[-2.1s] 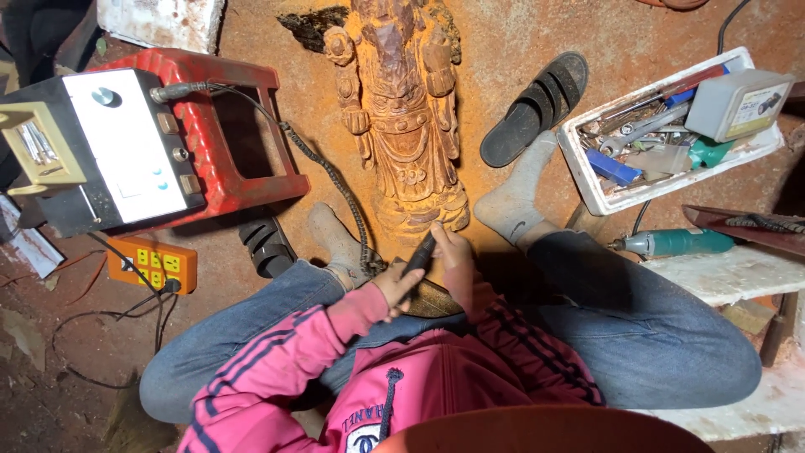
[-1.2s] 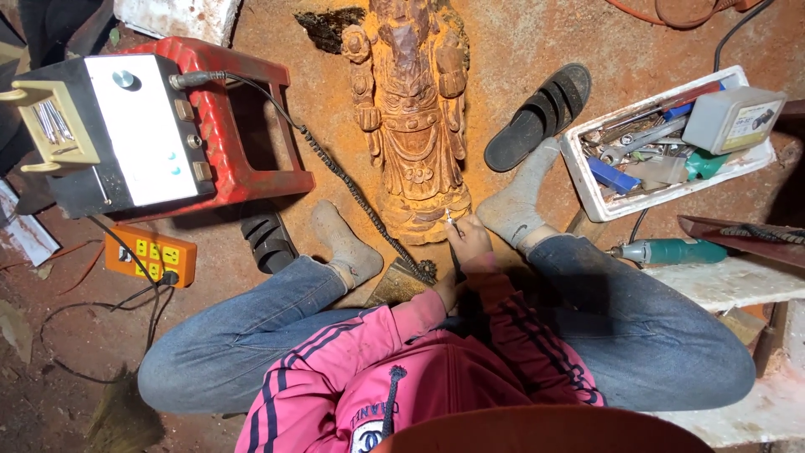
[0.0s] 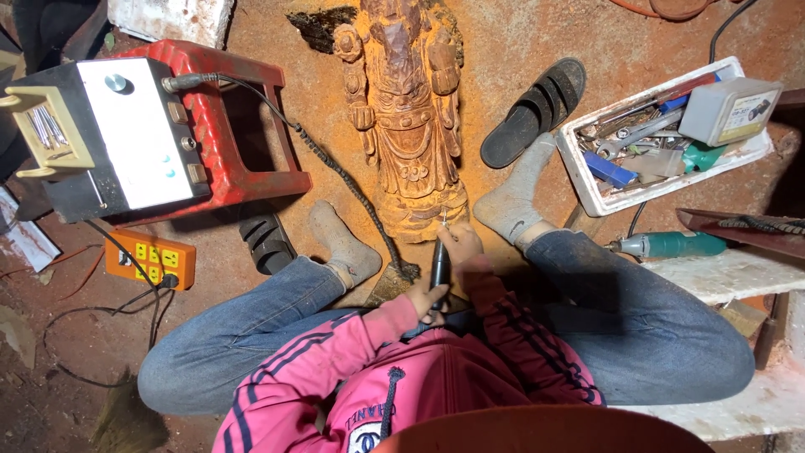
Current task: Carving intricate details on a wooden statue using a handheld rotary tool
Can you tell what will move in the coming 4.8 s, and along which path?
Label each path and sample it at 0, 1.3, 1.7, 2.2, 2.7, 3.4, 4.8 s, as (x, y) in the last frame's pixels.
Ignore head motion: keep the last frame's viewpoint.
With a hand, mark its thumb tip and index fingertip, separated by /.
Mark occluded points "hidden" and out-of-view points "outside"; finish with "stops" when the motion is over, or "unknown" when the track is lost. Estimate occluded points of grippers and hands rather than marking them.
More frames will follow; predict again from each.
black rotary carving handpiece: (440, 267) (412, 260) (412, 260) (410, 265) (403, 274) (377, 238) (372, 225)
left hand: (448, 285)/(444, 283) (408, 282)/(406, 287) (408, 279)/(403, 282) (409, 287)/(400, 276) (400, 295)/(399, 298) (368, 248)/(354, 248) (363, 233)/(349, 229)
right hand: (433, 230)/(450, 246) (421, 227)/(423, 241) (424, 225)/(425, 237) (422, 229)/(422, 242) (406, 236)/(406, 248) (404, 220)/(398, 230) (404, 215)/(395, 226)

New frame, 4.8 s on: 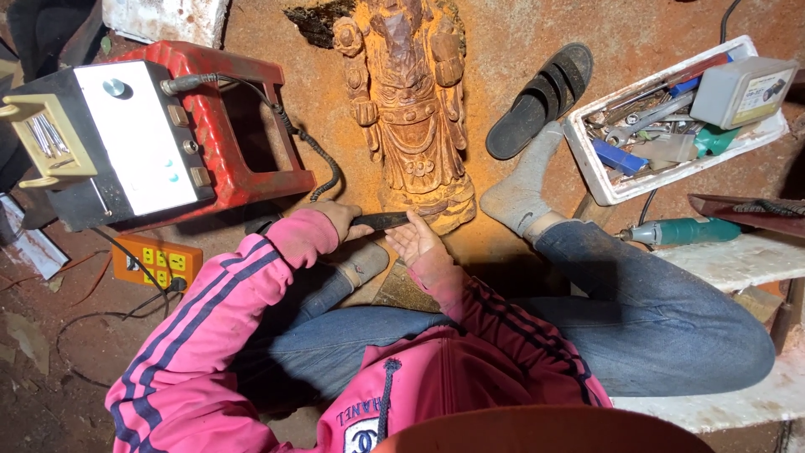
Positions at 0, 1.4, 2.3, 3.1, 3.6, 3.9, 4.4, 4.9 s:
black rotary carving handpiece: (379, 221) (419, 264) stops
left hand: (370, 229)/(356, 226) (428, 279)/(424, 291) (426, 276)/(423, 292) (425, 285)/(423, 295) (420, 288)/(415, 296) stops
right hand: (411, 210)/(402, 221) (412, 225)/(415, 240) (408, 225)/(413, 242) (419, 231)/(423, 244) (407, 231)/(415, 248) (414, 234)/(419, 249) stops

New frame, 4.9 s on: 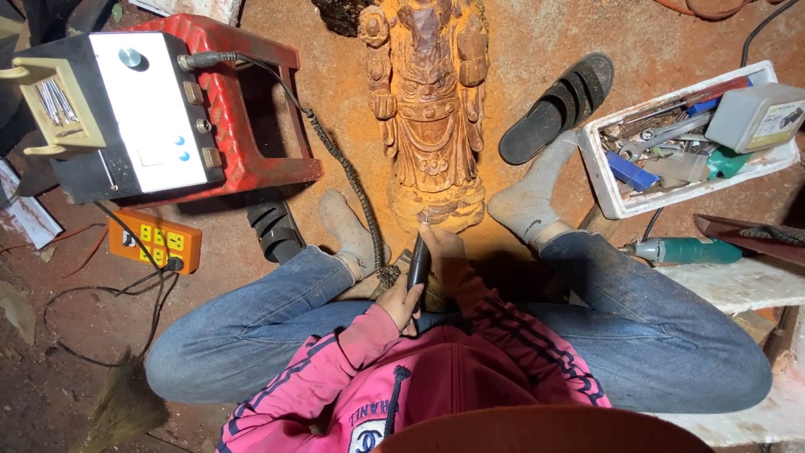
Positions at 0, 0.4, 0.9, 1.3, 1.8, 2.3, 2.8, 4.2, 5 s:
black rotary carving handpiece: (419, 266) (418, 265) (396, 252) (380, 229) (386, 229) stops
left hand: (417, 286)/(415, 294) (419, 285)/(417, 293) (391, 274)/(379, 272) (368, 239)/(354, 235) (374, 239)/(360, 234) (376, 248)/(364, 243) (378, 252)/(367, 247) (367, 246)/(355, 242) (372, 249)/(362, 244)
right hand: (418, 229)/(419, 244) (408, 231)/(418, 243) (407, 221)/(410, 225) (412, 210)/(406, 214) (418, 209)/(409, 212) (420, 210)/(409, 213) (422, 213)/(410, 215) (413, 212)/(405, 214) (421, 217)/(414, 218)

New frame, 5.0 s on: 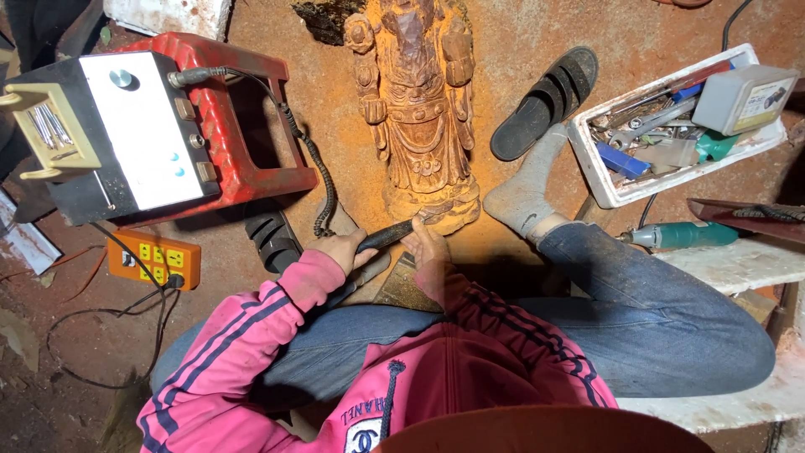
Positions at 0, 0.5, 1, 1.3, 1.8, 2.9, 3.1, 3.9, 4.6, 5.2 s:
black rotary carving handpiece: (384, 238) (419, 264) (475, 263) (478, 258) (475, 235) (463, 243) (466, 242) (510, 235) (801, 229) (610, 219)
black coiled tool cord: hidden (322, 199) (322, 199) (322, 199) (322, 199) (322, 199) (322, 199) (331, 202) (374, 250) (391, 207)
left hand: (371, 253)/(360, 248) (423, 291)/(412, 271) (501, 268)/(506, 269) (500, 259)/(504, 255) (442, 243)/(442, 222) (149, 202)/(155, 196) (154, 199)/(154, 190) (402, 237)/(397, 221) (378, 245)/(382, 239) (516, 290)/(517, 272)
right hand: (418, 219)/(411, 220) (428, 242)/(434, 224) (434, 238)/(449, 242) (428, 236)/(451, 237) (468, 176)/(462, 194) (461, 193)/(452, 210) (465, 192)/(456, 207) (548, 176)/(524, 190) outside (745, 184)/(704, 174)

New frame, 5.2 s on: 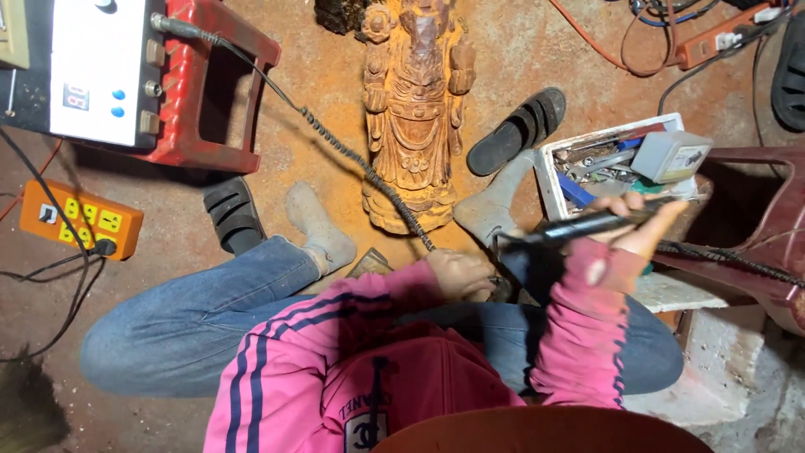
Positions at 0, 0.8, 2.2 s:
black rotary carving handpiece: (581, 228) (502, 279) (458, 244)
black coiled tool cord: (387, 191) (360, 209) (335, 163)
left hand: (485, 287)/(486, 272) (416, 291)/(421, 277) (478, 246)/(469, 229)
right hand: (687, 208)/(657, 198) (506, 230)/(491, 237) (418, 224)/(441, 233)

